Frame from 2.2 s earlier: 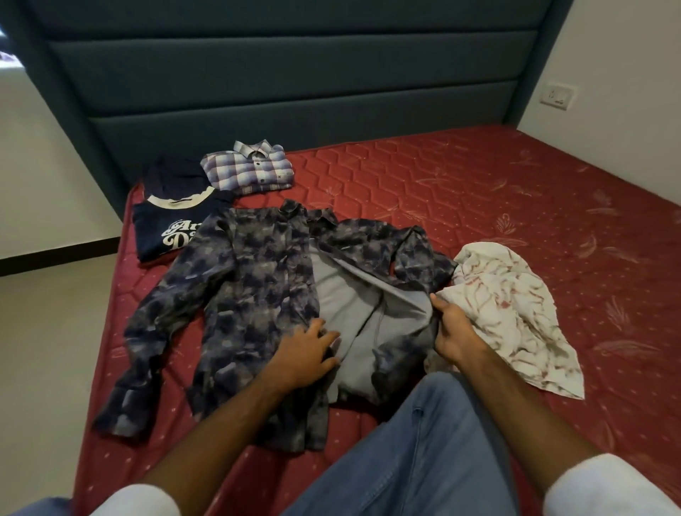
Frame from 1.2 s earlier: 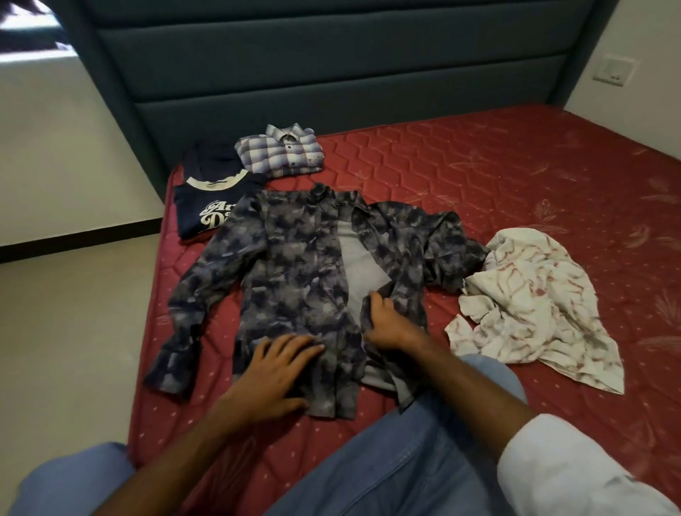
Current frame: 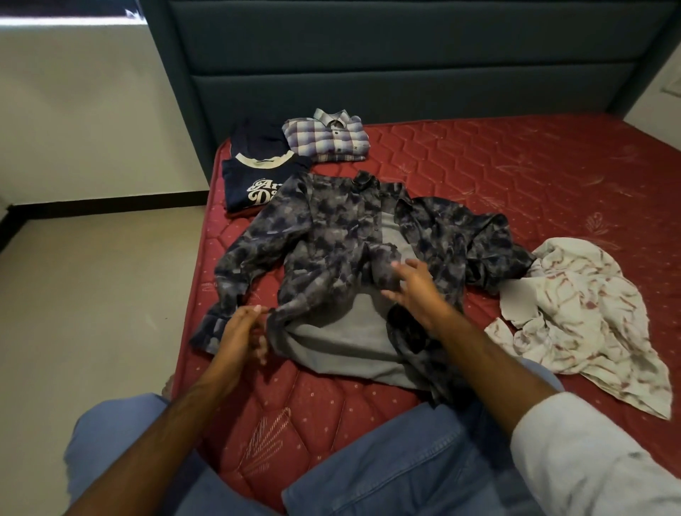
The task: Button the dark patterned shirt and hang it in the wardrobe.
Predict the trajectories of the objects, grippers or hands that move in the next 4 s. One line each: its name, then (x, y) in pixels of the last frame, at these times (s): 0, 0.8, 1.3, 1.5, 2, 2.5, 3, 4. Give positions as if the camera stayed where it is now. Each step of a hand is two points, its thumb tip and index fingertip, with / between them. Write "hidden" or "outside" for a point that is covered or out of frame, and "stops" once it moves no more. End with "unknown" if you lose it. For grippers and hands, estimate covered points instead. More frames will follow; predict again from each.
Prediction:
dark patterned shirt: (364, 266) (362, 270) (348, 286) (354, 279) (368, 288) (372, 284) stops
left hand: (263, 310)/(269, 319) (280, 319)/(274, 317) (317, 409)/(318, 391) (303, 422)/(293, 398) (265, 403)/(291, 396) (278, 402)/(285, 394) (275, 380)/(265, 385) (332, 327)/(331, 330)
right hand: (391, 263)/(392, 262) (359, 360)/(357, 346) (389, 392)/(376, 374) (424, 398)/(412, 389) (474, 380)/(465, 379) (490, 356)/(478, 359) (493, 355)/(476, 359) (454, 337)/(458, 327)

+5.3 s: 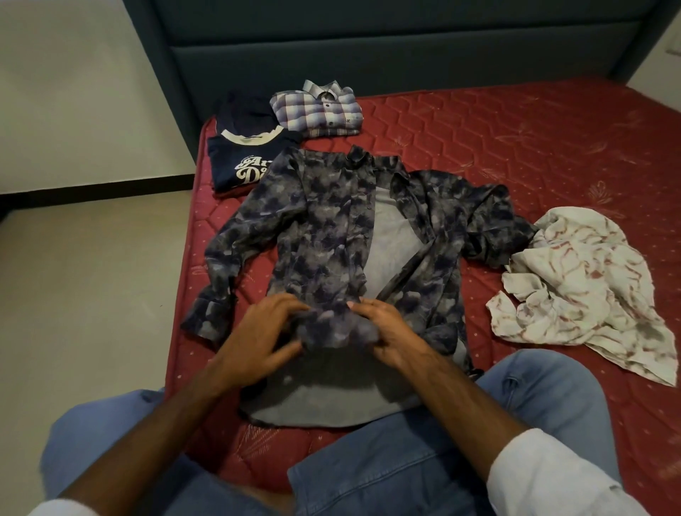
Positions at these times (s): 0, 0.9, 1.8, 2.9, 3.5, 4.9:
left hand: (306, 342)/(307, 310) (340, 345)/(343, 342) (357, 336)/(358, 323) (338, 334)/(344, 316) (350, 354)/(344, 349) (354, 348)/(353, 350)
right hand: (345, 308)/(342, 305) (414, 362)/(409, 334) (402, 380)/(397, 372) (371, 345)/(375, 347) (371, 347)/(377, 350) (360, 350)/(362, 348)

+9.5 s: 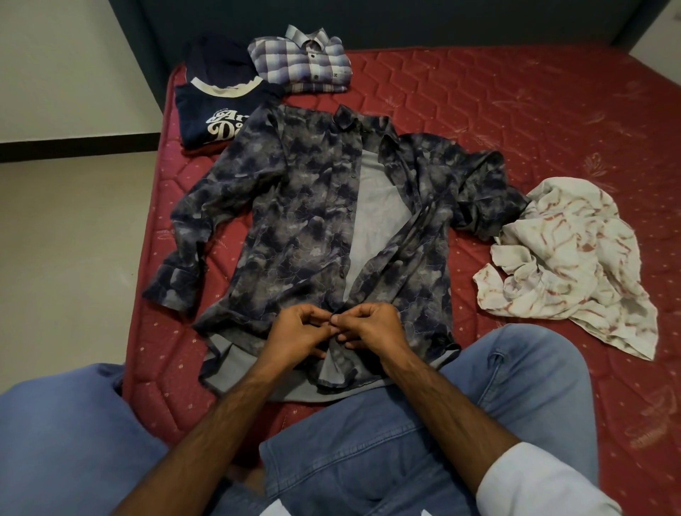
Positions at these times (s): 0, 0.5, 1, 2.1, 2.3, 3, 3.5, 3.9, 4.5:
dark patterned shirt: (340, 231) (341, 231) (341, 231) (336, 237) (336, 238) (334, 249) (338, 240) stops
left hand: (334, 328)/(332, 322) (331, 324)/(329, 322) (323, 318)/(323, 321) (282, 337)/(293, 322) (290, 377)/(290, 344) (290, 319)/(282, 335) (337, 287)/(332, 281) (339, 282)/(331, 281) (344, 285)/(338, 283)
right hand: (332, 318)/(338, 322) (335, 318)/(338, 324) (335, 319)/(337, 322) (345, 331)/(341, 332) (349, 323)/(342, 323) (322, 345)/(321, 355) (357, 289)/(369, 289) (355, 283)/(357, 284) (351, 279)/(352, 285)

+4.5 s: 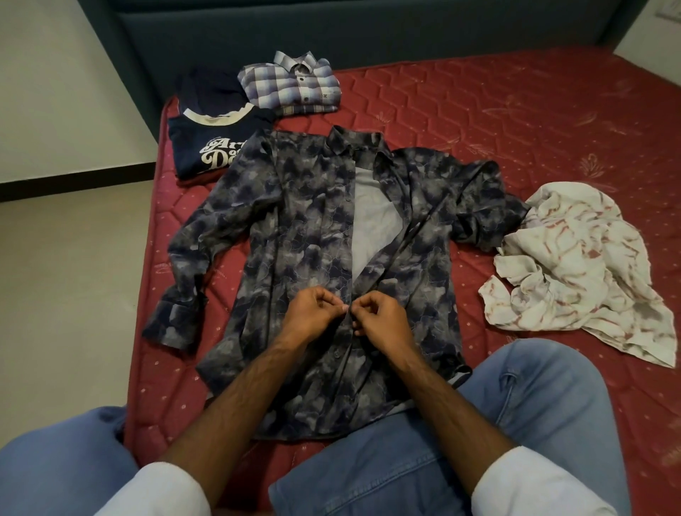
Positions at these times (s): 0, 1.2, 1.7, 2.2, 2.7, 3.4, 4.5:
left hand: (347, 308)/(340, 307) (340, 309)/(340, 303) (340, 309)/(340, 305) (340, 307)/(340, 305) (340, 308)/(331, 302) (346, 313)/(338, 302) (346, 271)/(342, 270)
right hand: (354, 302)/(355, 308) (344, 309)/(351, 307) (354, 306)/(347, 306) (341, 311)/(348, 309) (338, 316)/(347, 313) (355, 271)/(366, 272) (365, 261)/(374, 268)

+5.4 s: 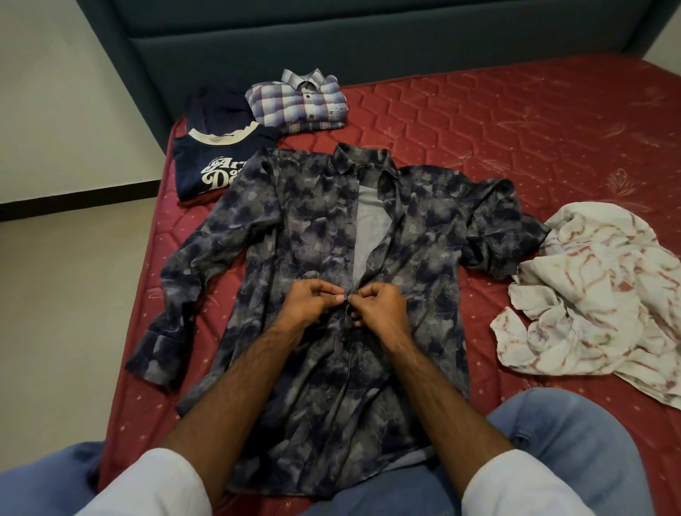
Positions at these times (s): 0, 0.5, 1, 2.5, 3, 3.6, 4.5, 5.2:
left hand: (343, 299)/(341, 295) (345, 299)/(343, 293) (346, 297)/(341, 293) (340, 294)/(332, 288) (329, 279)/(333, 275) (342, 262)/(342, 259) (344, 259)/(343, 255) (351, 253)/(348, 255)
right hand: (350, 298)/(353, 303) (350, 300)/(352, 301) (353, 297)/(349, 300) (346, 296)/(347, 300) (365, 291)/(362, 296) (350, 259)/(369, 256) (356, 256)/(352, 258) (346, 260)/(352, 261)

